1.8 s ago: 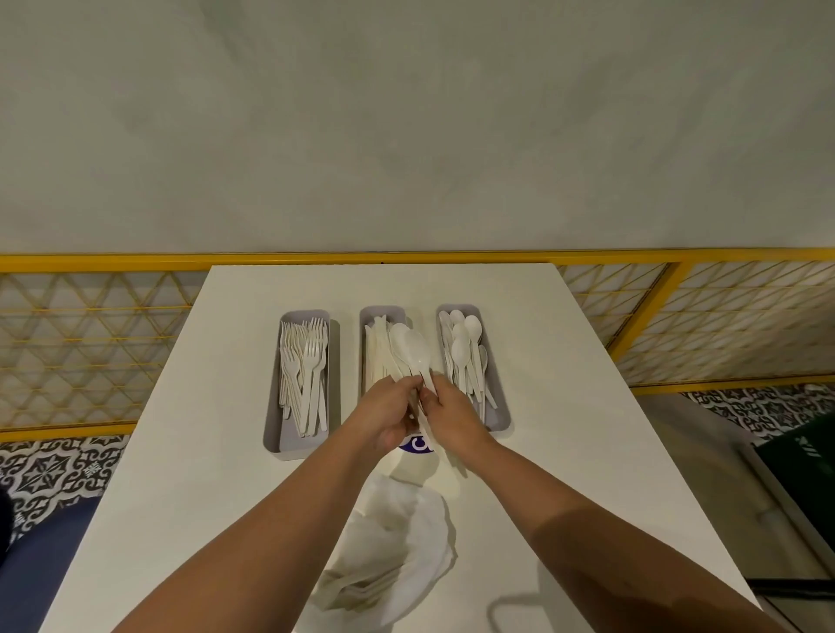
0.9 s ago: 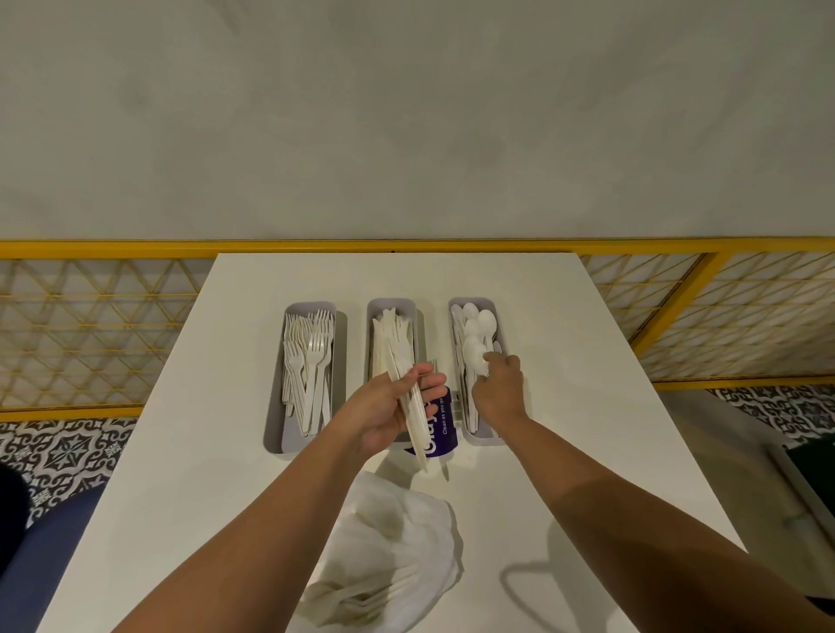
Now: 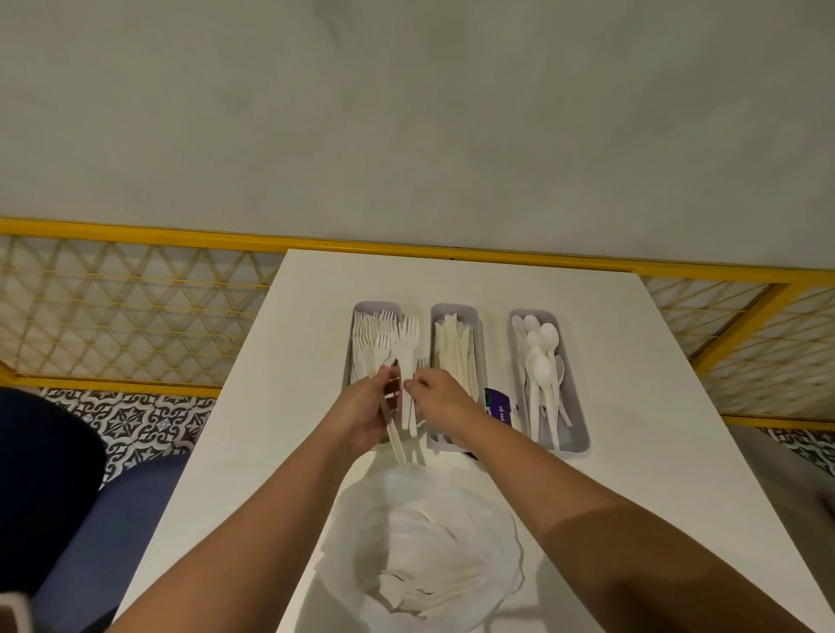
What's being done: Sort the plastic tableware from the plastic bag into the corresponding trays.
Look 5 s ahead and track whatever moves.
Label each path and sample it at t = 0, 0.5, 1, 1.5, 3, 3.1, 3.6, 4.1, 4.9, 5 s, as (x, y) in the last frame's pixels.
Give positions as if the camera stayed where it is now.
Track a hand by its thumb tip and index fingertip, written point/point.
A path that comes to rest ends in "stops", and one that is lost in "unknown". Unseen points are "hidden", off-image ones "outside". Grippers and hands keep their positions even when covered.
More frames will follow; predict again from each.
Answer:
white plastic bag: (420, 551) (420, 551) (420, 551) (420, 551) (419, 552) (418, 549) (424, 532) (426, 536) (446, 545) (432, 551)
bunch of white plastic forks: (407, 369) (379, 372) (377, 361) stops
white plastic knife: (389, 415) (331, 411) (351, 405) (405, 367) (448, 374) (448, 374) (448, 374) hidden hidden hidden
bunch of white plastic cutlery: hidden hidden hidden hidden (412, 586) (412, 586) (415, 555) (432, 558) (482, 474) (484, 470)
left hand: (388, 367)/(414, 375) (327, 356)/(357, 374) (345, 356)/(369, 364) (390, 340)/(414, 346) (406, 624)/(412, 524) outside/(411, 517) (392, 602)/(400, 513) (395, 608)/(402, 507) (428, 516)/(421, 493) (436, 480)/(436, 482)
right hand: (406, 379)/(409, 399) (376, 385)/(366, 388) (374, 378)/(367, 379) (404, 388)/(399, 399) (429, 614)/(402, 545) (431, 610)/(408, 548) (438, 570)/(432, 522) (438, 585)/(439, 531) (470, 458)/(460, 452) (470, 444)/(457, 445)

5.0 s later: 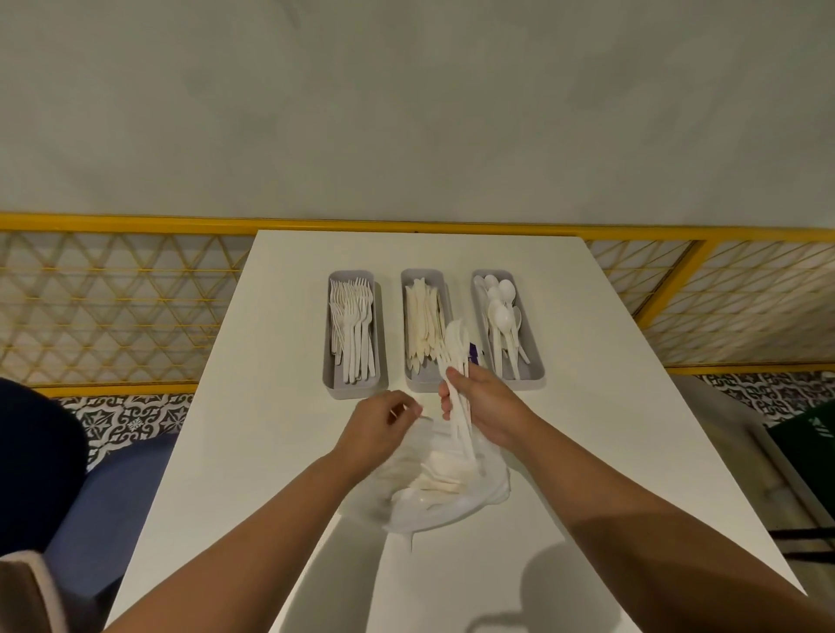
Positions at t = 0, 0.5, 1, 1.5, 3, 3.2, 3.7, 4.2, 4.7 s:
bunch of white plastic cutlery: (458, 385) (425, 393) (388, 346) (352, 345) (314, 339) (324, 331) (362, 321) (404, 320) (459, 318)
left hand: (418, 402)/(418, 407) (412, 353)/(437, 361) (392, 352)/(406, 345) (351, 331)/(360, 330) (314, 319)/(323, 321) (325, 313)/(338, 314) (361, 316)/(372, 317) (401, 312)/(416, 316) (443, 300)/(470, 307)
right hand: (445, 369)/(434, 372) (421, 358)/(414, 379) (394, 355)/(396, 347) (391, 366)/(381, 344) (332, 317)/(325, 321) (324, 333)/(332, 340) (368, 313)/(368, 323) (407, 322)/(404, 315) (453, 314)/(449, 318)

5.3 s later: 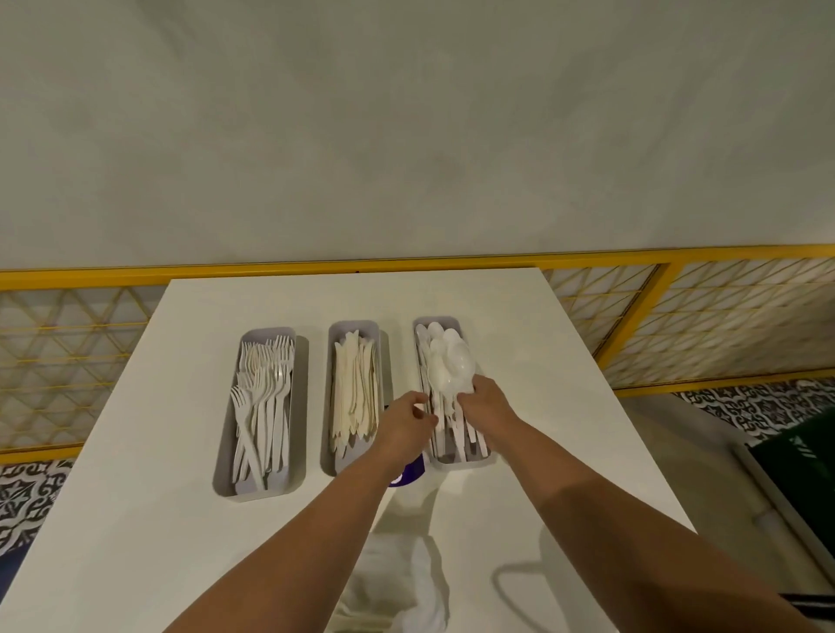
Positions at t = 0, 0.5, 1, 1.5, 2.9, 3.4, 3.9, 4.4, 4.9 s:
white plastic bag: (389, 585) (389, 585) (389, 585) (389, 585) (364, 552) (364, 574) stops
bunch of white plastic cutlery: (459, 385) (449, 402) stops
few white plastic forks: hidden hidden hidden hidden (370, 475) (339, 492) (319, 469) (241, 443) (255, 415)
white plastic knife: hidden hidden hidden hidden hidden (336, 477) (322, 452) (282, 474) (285, 420)
white plastic spoon: hidden hidden hidden hidden (389, 484) (348, 481) (343, 453) (288, 470) (291, 419)
left hand: (431, 415)/(426, 397) (430, 434)/(425, 398) (429, 422)/(424, 395) (368, 497)/(367, 499) (335, 632)/(315, 525) (337, 466)/(353, 477) (308, 436)/(341, 453) (257, 442)/(277, 451) (269, 414)/(278, 417)
right hand: (462, 394)/(453, 392) (463, 395)/(469, 370) (444, 410)/(448, 393) (390, 495)/(386, 502) (356, 482)/(345, 490) (325, 501)/(305, 500) (312, 463)/(296, 488) (253, 497)/(253, 496) (272, 436)/(266, 433)

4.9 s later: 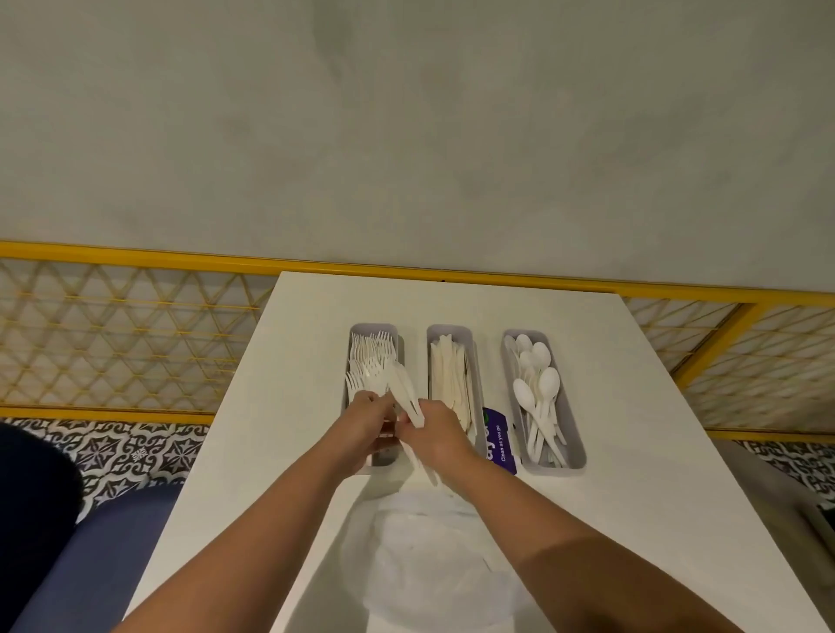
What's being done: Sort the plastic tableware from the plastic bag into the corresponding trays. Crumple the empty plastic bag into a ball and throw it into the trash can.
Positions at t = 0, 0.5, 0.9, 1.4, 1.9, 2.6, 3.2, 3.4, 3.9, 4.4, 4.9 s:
white plastic bag: (431, 559) (431, 559) (431, 559) (431, 559) (431, 559) (431, 559) (431, 559) (431, 559) (444, 551) (416, 495) (454, 488)
white plastic knife: (407, 405) (399, 391) (406, 390) (465, 388) (458, 391) (458, 391) (458, 391) (458, 391) (458, 391) (458, 391) hidden
white plastic spoon: (412, 405) (403, 390) (408, 389) (475, 379) (475, 373) (550, 389) (547, 407) stops
left hand: (396, 397)/(400, 401) (341, 421)/(337, 398) (340, 421)/(335, 395) (420, 409)/(424, 393) (426, 426)/(433, 400) (513, 434)/(519, 413) (479, 454)/(490, 446) (434, 486)/(437, 486) (371, 542)/(366, 548) (326, 490)/(327, 485) (408, 469)/(404, 515)
right hand: (400, 417)/(391, 414) (384, 407)/(388, 396) (391, 391)/(395, 387) (467, 390)/(459, 387) (475, 387)/(472, 392) (551, 402)/(555, 404) (507, 443)/(501, 441) (492, 518)/(487, 491) (500, 519)/(485, 502) (506, 489)/(503, 465) (542, 428)/(538, 428)

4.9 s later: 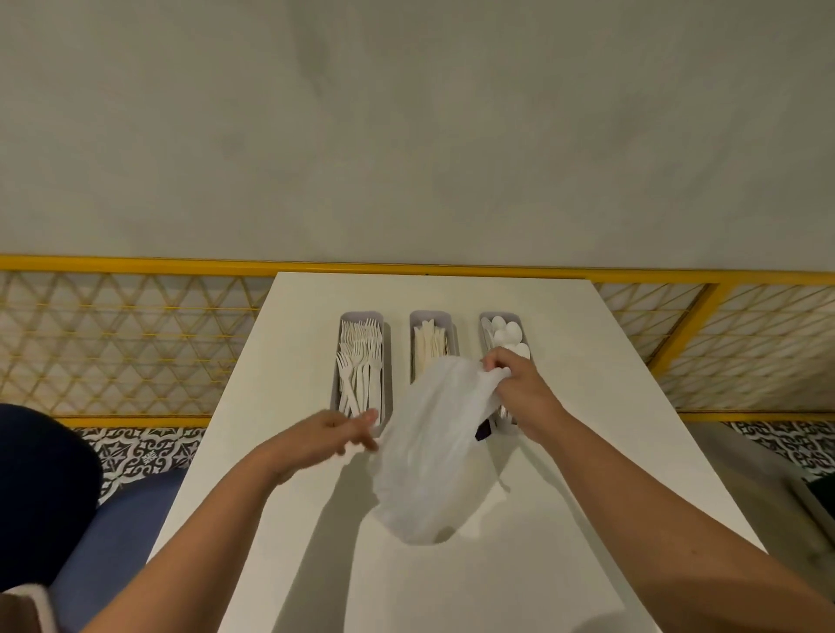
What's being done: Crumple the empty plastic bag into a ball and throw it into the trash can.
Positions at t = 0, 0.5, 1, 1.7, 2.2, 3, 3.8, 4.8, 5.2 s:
white plastic bag: (433, 446) (415, 426) (402, 384) (396, 381) (406, 407) (406, 448) (369, 401) (364, 391) (383, 430)
left hand: (382, 410)/(383, 453) (357, 398)/(376, 400) (340, 407)/(357, 394) (399, 428)/(397, 416) (308, 416)/(324, 401) (304, 347)/(342, 380) (309, 379)/(317, 367) (271, 349)/(289, 346) (349, 342)/(363, 294)
right hand: (500, 380)/(493, 376) (489, 360)/(482, 354) (408, 456)/(420, 410) (424, 420)/(413, 401) (483, 414)/(478, 414) (442, 364)/(429, 365) (424, 393)/(405, 362) (448, 409)/(424, 383) (353, 429)/(345, 394)

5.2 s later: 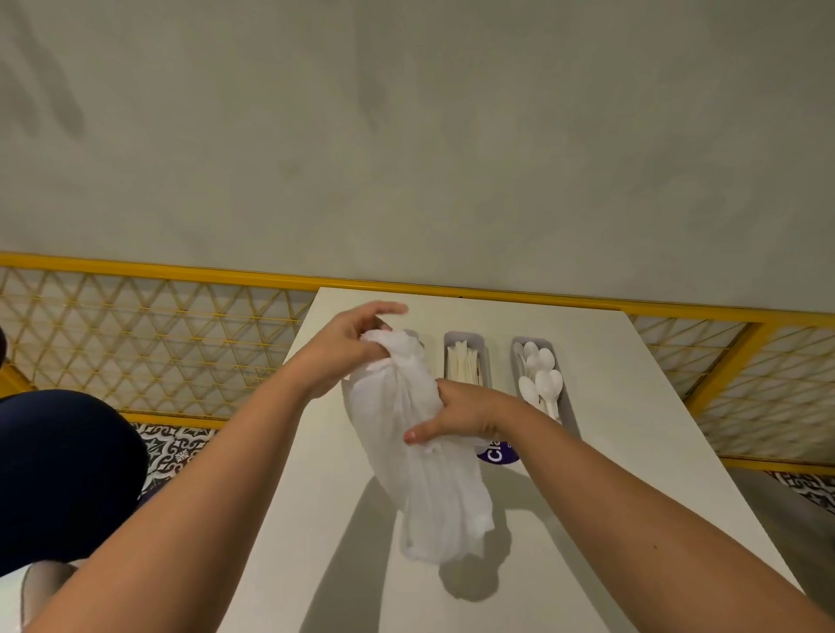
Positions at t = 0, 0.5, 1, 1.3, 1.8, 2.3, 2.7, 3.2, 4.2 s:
white plastic bag: (417, 444) (411, 409) (396, 429) (382, 407) (322, 401) (231, 431) (112, 494) outside outside
left hand: (398, 355)/(414, 312) (399, 405)/(403, 371) (406, 408)/(410, 407) (359, 416)/(366, 388) (306, 408)/(311, 379) (203, 428)/(244, 432) (131, 495)/(98, 491) outside outside
right hand: (398, 438)/(389, 405) (414, 375)/(418, 355) (408, 391)/(390, 396) (418, 344)/(408, 323) (328, 408)/(337, 381) (270, 406)/(235, 389) (133, 461)/(88, 466) outside outside

